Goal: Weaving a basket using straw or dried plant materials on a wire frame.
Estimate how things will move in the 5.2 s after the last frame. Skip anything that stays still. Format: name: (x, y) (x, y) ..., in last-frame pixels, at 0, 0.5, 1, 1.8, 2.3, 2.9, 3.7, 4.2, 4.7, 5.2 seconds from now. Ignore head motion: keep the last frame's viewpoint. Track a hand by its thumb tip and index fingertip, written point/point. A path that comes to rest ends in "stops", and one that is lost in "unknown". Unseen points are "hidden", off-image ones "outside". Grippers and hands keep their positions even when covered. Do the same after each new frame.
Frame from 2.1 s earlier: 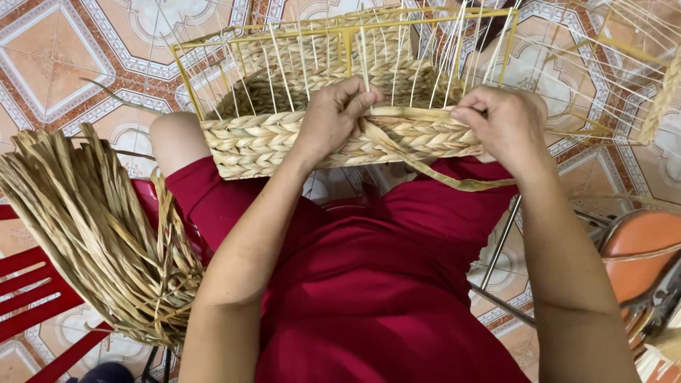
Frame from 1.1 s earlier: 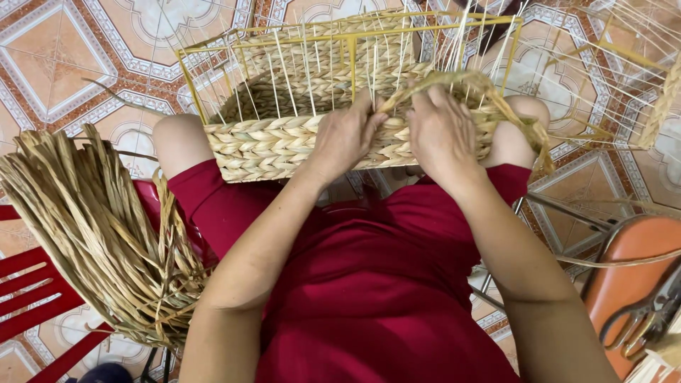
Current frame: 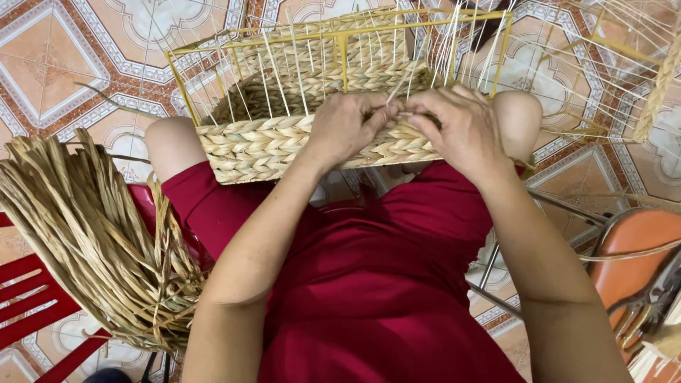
left hand: (394, 114)/(396, 106) (385, 106)/(384, 93) (387, 95)/(389, 95) (406, 114)/(402, 113) (392, 112)/(388, 109) (413, 112)/(417, 112) (406, 117)/(417, 97) (404, 111)/(397, 106) (418, 105)/(418, 99) (414, 105)/(420, 108)
right hand: (410, 123)/(414, 104) (418, 140)/(429, 131) (435, 151)/(433, 146) (566, 118)/(572, 100) (414, 94)/(409, 86) (472, 115)/(473, 96) (430, 133)/(439, 128) (435, 108)/(431, 104) (475, 108)/(467, 109) (465, 123)/(479, 127)

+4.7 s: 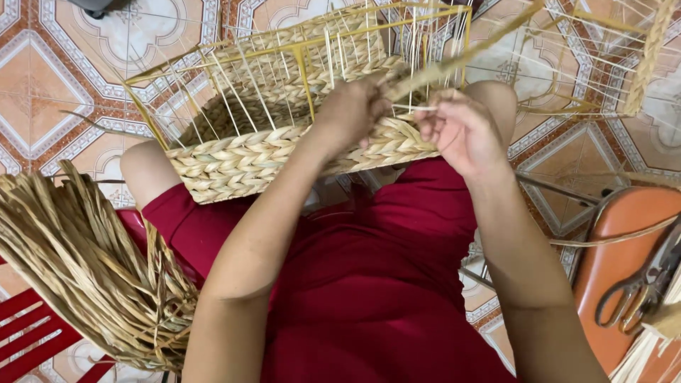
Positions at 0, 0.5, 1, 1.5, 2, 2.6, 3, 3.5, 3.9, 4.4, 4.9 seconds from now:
left hand: (390, 101)/(390, 94) (386, 101)/(394, 103) (382, 110)/(386, 78) (415, 125)/(415, 127) (406, 103)/(395, 107) (395, 103)/(390, 100) (397, 110)/(393, 110) (377, 81)/(380, 84) (403, 108)/(411, 71) (409, 96)/(401, 103) (409, 100)/(408, 98)
right hand: (446, 99)/(438, 101) (441, 114)/(457, 115) (434, 150)/(443, 135) (478, 125)/(486, 115) (541, 143)/(548, 125) (443, 65)/(438, 71) (460, 104)/(455, 81) (478, 107)/(489, 105) (444, 127)/(452, 123) (433, 104)/(429, 99) (455, 57)/(451, 54)

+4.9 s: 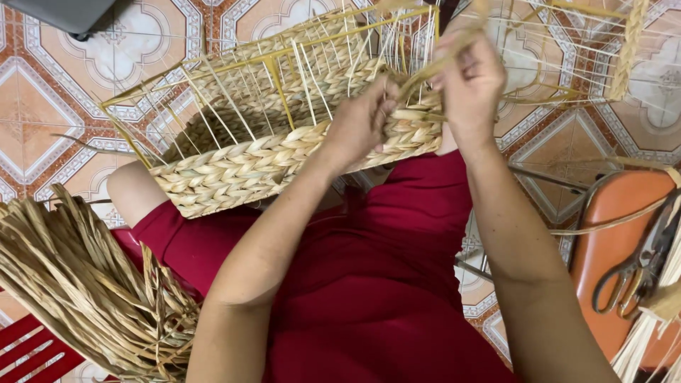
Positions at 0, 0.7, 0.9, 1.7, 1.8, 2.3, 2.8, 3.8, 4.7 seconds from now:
left hand: (394, 102)/(393, 100) (394, 96)/(396, 101) (387, 97)/(394, 99) (380, 77)/(380, 79) (403, 88)/(400, 69) (417, 89)/(406, 96) (411, 85)/(406, 91) (418, 80)/(422, 89) (414, 89)/(415, 91)
right hand: (437, 57)/(432, 54) (458, 70)/(451, 43) (453, 58)/(449, 37) (502, 83)/(503, 76) (451, 130)/(454, 123) (455, 89)/(448, 87) (475, 69)/(464, 71) (500, 87)/(500, 83) (500, 71)/(497, 72)

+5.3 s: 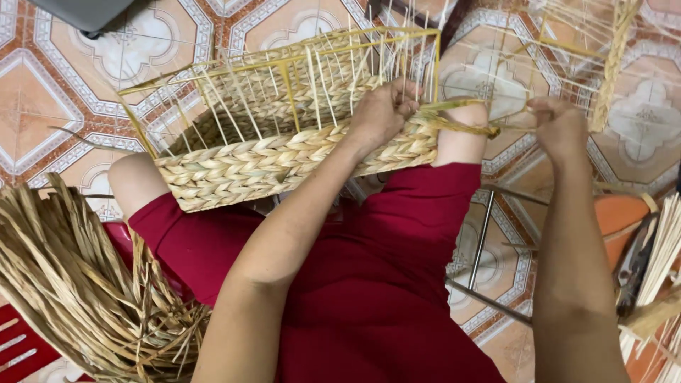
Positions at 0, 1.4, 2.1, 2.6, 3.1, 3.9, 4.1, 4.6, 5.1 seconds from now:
woven basket on yellow wire frame: (287, 117) (318, 116) (281, 140) (268, 148) (263, 147) (240, 161) (254, 156) (313, 188) (313, 188)
long dried straw strand: hidden (138, 241) (94, 342) outside (26, 362) outside outside (126, 310) (320, 182)
left hand: (415, 103)/(416, 97) (164, 271)/(138, 275) unknown
right hand: (545, 102)/(533, 100) (506, 104)/(505, 118) (458, 112)/(446, 106) (441, 118)/(429, 114) (439, 121)/(426, 116) (404, 120)/(401, 117) (416, 125)/(408, 122) (385, 186)/(378, 156) (548, 182)/(547, 168)

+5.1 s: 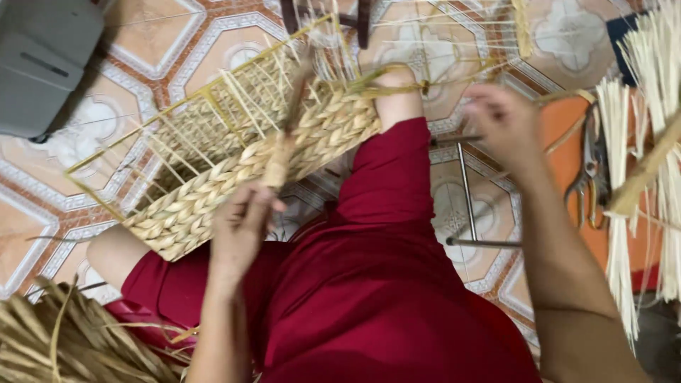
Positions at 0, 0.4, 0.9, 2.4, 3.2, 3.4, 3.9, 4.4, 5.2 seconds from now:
woven basket on yellow wire frame: (234, 144) (234, 144) (234, 144) (234, 144) (234, 144) (234, 144) (234, 144) (213, 64) (210, 52)
long dried straw strand: (271, 181) (229, 157) (259, 147) (346, 157) (344, 159) (377, 171) (435, 130) (377, 68) (340, 80)
large metal scissors: (588, 170) (572, 159) (568, 165) (451, 159) (581, 160) (588, 160) stops
left hand: (268, 193)/(277, 188) (226, 173)/(229, 156) (255, 157)/(258, 138) (340, 159)/(349, 148) (339, 163)/(349, 147) (380, 173)/(388, 156) (349, 177)/(349, 169) (350, 99)/(349, 89) (326, 85)/(321, 86)
right hand: (471, 109)/(466, 98) (566, 179)/(577, 175) (574, 177)/(578, 164) (443, 187)/(437, 160) (567, 172)/(597, 157) (490, 149)/(483, 128) unknown

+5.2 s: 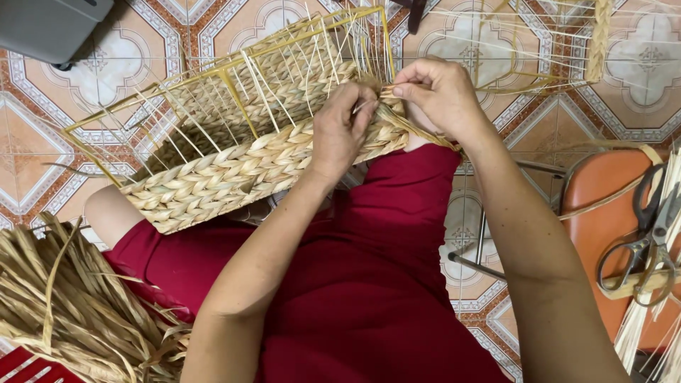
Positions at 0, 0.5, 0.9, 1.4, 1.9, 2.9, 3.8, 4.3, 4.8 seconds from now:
woven basket on yellow wire frame: (243, 122) (242, 123) (243, 122) (242, 127) (243, 124) (247, 125) (246, 120) (245, 116) (243, 167)
long dried straw strand: (392, 96) (385, 98) (402, 99) (407, 100) (412, 100) (410, 98) (251, 110) (99, 121) (231, 196)
left hand: (375, 101)/(369, 102) (376, 95)/(371, 99) (374, 94)/(379, 82) (393, 105)/(379, 100) (384, 90)/(379, 87) (384, 106)/(392, 79) unknown
right hand: (396, 91)/(397, 84) (389, 97)/(399, 90) (411, 122)/(417, 120) (387, 78)/(378, 71) (386, 53)/(375, 37) (419, 100)/(411, 90) (467, 57)/(468, 23) (399, 95)/(360, 35) (383, 153)/(373, 131)

